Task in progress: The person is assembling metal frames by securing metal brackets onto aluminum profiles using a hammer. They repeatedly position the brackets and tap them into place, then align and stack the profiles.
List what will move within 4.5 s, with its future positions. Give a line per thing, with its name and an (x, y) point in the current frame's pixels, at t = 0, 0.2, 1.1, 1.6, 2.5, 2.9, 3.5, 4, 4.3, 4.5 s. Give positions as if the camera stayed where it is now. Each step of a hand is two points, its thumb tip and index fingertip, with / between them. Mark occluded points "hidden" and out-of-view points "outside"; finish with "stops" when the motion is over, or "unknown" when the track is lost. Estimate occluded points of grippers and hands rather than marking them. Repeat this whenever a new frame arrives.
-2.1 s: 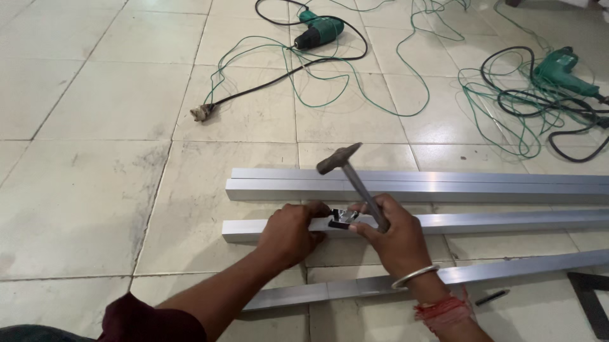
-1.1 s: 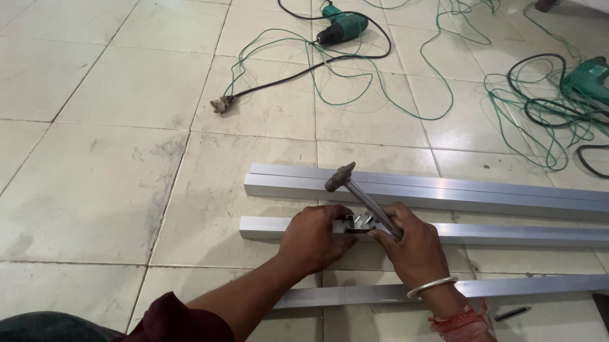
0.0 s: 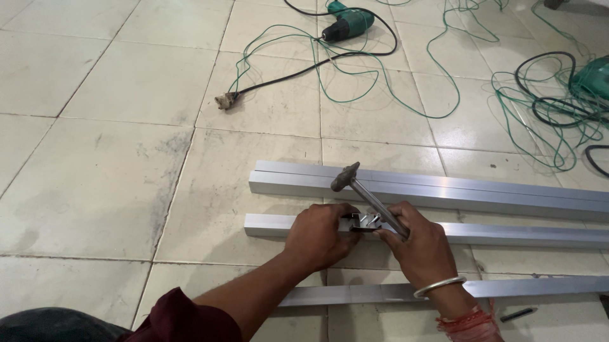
steel-handled hammer: (372, 199) (372, 200) (370, 196) (370, 197) (409, 224) (399, 228) (397, 224) (405, 229) (445, 209) (453, 207)
right hand: (377, 232)/(388, 215) (377, 233)/(389, 217) (371, 233)/(380, 216) (370, 234)/(382, 216) (431, 265)/(429, 226) (420, 265)/(416, 228) (421, 268)/(410, 219) (432, 273)/(422, 227) (456, 249)/(457, 224) (458, 240)/(449, 225)

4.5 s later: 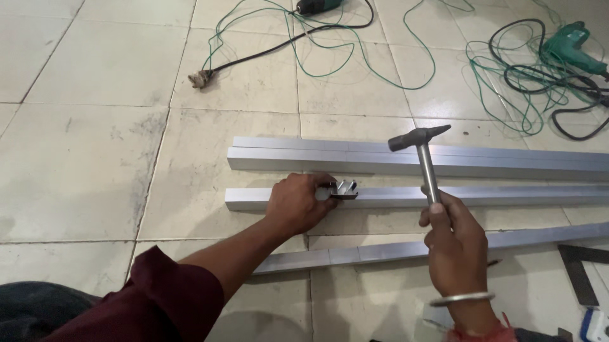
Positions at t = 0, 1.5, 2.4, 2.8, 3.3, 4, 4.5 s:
steel-handled hammer: (428, 174) (404, 171) (397, 176) (394, 177) (380, 138) (352, 144) (350, 146)
small black metal bracket: (344, 190) (273, 141) (334, 154) (335, 160) (335, 164) stops
left hand: (336, 203)/(333, 185) (279, 155)/(262, 145) (331, 169)/(327, 162) (329, 171)/(327, 161) (327, 177)/(322, 168) (329, 182)/(328, 162) (331, 180)/(329, 166)
right hand: (433, 204)/(425, 192) (403, 196)/(402, 190) (396, 198)/(398, 194) (393, 202)/(395, 197) (364, 180)/(378, 159) (349, 175)/(359, 159) (348, 177)/(359, 162)

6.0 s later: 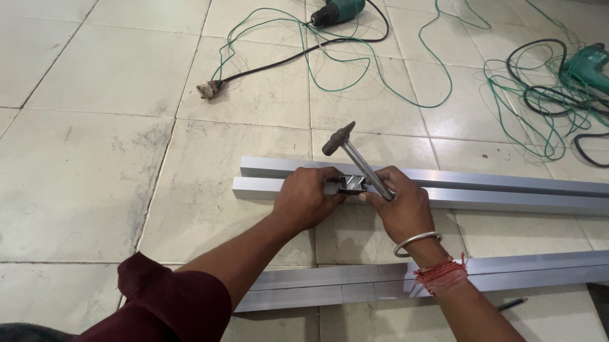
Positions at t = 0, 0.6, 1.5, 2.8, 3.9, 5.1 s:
steel-handled hammer: (362, 164) (370, 160) (357, 164) (386, 187) (423, 167) (428, 170)
small black metal bracket: (352, 184) (346, 185) (342, 186) (351, 187) (352, 186) (346, 172)
right hand: (361, 196)/(373, 180) (364, 201)/(372, 179) (352, 199)/(362, 183) (403, 214)/(394, 177) (441, 213)/(440, 175) (436, 204)/(443, 177)

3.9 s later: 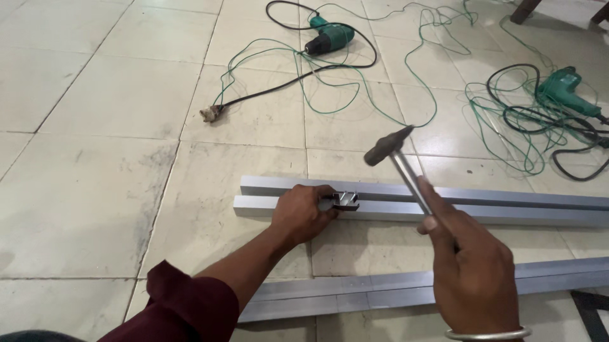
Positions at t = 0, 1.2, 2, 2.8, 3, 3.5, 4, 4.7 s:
steel-handled hammer: (410, 181) (415, 184) (403, 184) (402, 185) (403, 184) (378, 180) (350, 182) (353, 184)
small black metal bracket: (346, 200) (340, 187) (336, 191) (337, 188) (341, 189) (344, 205) (345, 205) (350, 203)
left hand: (336, 212)/(335, 198) (339, 203)/(329, 191) (330, 205)/(322, 181) (333, 204)/(324, 188) (338, 204)/(331, 190) (335, 218)/(333, 204) (332, 223)/(332, 199) (343, 215)/(339, 202)
right hand: (428, 224)/(426, 188) (425, 216)/(430, 190) (406, 210)/(409, 205) (405, 207)/(403, 215) (401, 204)/(402, 215) (364, 218)/(380, 197) (357, 215)/(368, 198) (360, 214)/(371, 198)

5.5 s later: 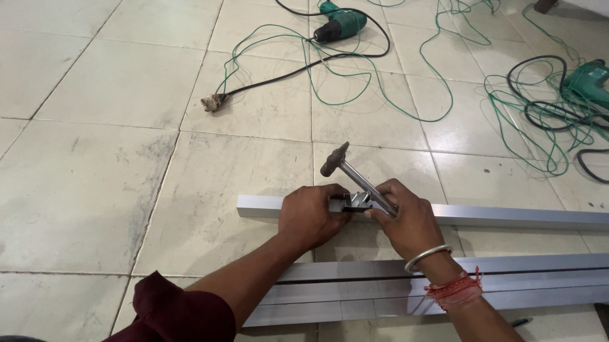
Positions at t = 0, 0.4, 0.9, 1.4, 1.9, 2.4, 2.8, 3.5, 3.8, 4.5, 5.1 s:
steel-handled hammer: (361, 181) (361, 182) (360, 181) (359, 182) (360, 182) (361, 182) (360, 183) (363, 181) (363, 181) (414, 198) (405, 195)
right hand: (367, 213)/(378, 197) (367, 213)/(378, 198) (368, 213)/(378, 198) (366, 212)/(379, 197) (368, 213)/(379, 198) (369, 212)/(380, 198) (368, 213)/(380, 199) (366, 214)/(378, 195) (365, 214)/(378, 196) (433, 227)/(426, 191) (424, 230)/(421, 187)

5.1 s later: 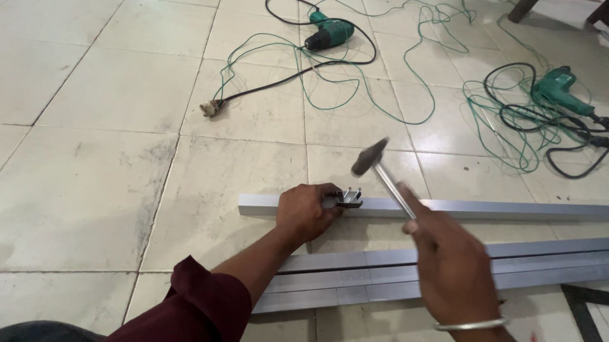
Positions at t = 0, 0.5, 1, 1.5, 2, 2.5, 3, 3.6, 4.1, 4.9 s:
steel-handled hammer: (393, 190) (403, 182) (425, 181) (439, 188) (432, 185) (434, 182) (426, 181) (425, 184) (436, 180) (434, 181)
small black metal bracket: (349, 199) (349, 199) (349, 200) (369, 168) (404, 213) (411, 212) (406, 212) (408, 215) (416, 209) (416, 209)
long aluminum profile: (414, 291) (414, 291) (414, 291) (414, 291) (414, 291) (414, 291) (414, 291) (418, 271) (346, 236) (346, 239)
long aluminum profile: (412, 274) (412, 274) (412, 274) (412, 274) (412, 274) (412, 274) (412, 274) (417, 255) (347, 223) (346, 227)
long aluminum profile: (409, 256) (409, 256) (409, 256) (409, 256) (409, 256) (409, 256) (409, 256) (409, 241) (348, 209) (346, 214)
long aluminum profile: (445, 208) (445, 208) (445, 208) (445, 208) (445, 208) (393, 222) (412, 241) (407, 232) (352, 197) (360, 205)
left hand: (341, 210)/(339, 195) (341, 210)/(338, 197) (341, 211)/(336, 198) (366, 189)/(360, 173) (381, 229)/(382, 207) (299, 225)/(297, 210) (299, 266)/(297, 225) (319, 289)/(317, 225) (149, 251)/(178, 182) (275, 260)/(288, 192)
right hand: (411, 221)/(407, 183) (421, 222)/(418, 185) (430, 220)/(442, 188) (415, 223)/(426, 225) (400, 223)/(417, 212) (405, 222)/(422, 211) (399, 220)/(418, 211) (401, 224)/(419, 212) (410, 218)/(427, 206) (411, 218)/(429, 205)

